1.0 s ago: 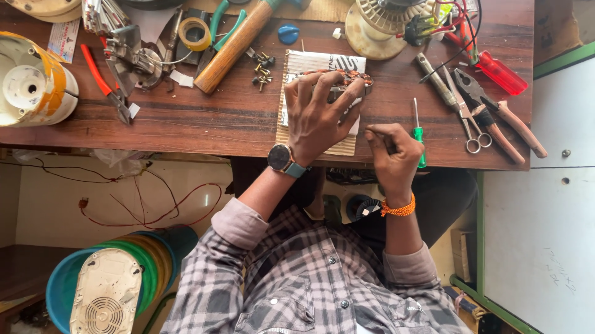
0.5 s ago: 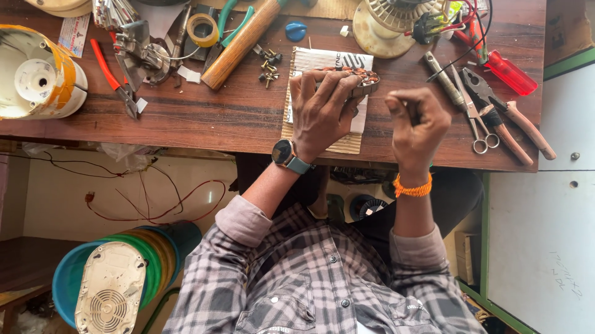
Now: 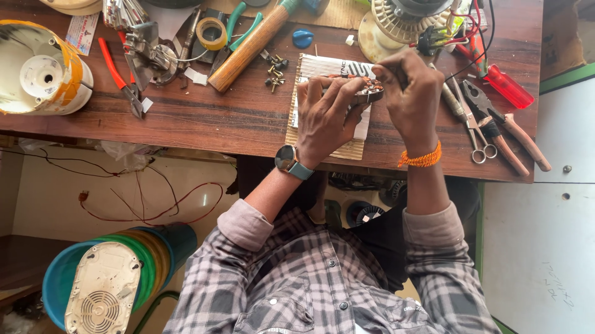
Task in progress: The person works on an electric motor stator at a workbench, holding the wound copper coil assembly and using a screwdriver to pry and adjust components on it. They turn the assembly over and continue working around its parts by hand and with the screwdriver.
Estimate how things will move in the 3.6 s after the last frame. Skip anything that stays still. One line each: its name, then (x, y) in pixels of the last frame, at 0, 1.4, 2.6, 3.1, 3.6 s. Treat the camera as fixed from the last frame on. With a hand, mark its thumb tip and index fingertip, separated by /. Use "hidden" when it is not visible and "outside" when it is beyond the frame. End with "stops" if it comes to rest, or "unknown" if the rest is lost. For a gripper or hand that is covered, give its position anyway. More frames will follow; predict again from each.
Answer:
left hand: (366, 104)/(366, 81) (361, 129)/(386, 84) (368, 111)/(370, 94) (370, 113)/(381, 82) (354, 110)/(368, 85)
right hand: (375, 64)/(381, 65) (365, 122)/(365, 119) (387, 105)/(391, 107) (381, 74)/(382, 73) (390, 102)/(393, 102)

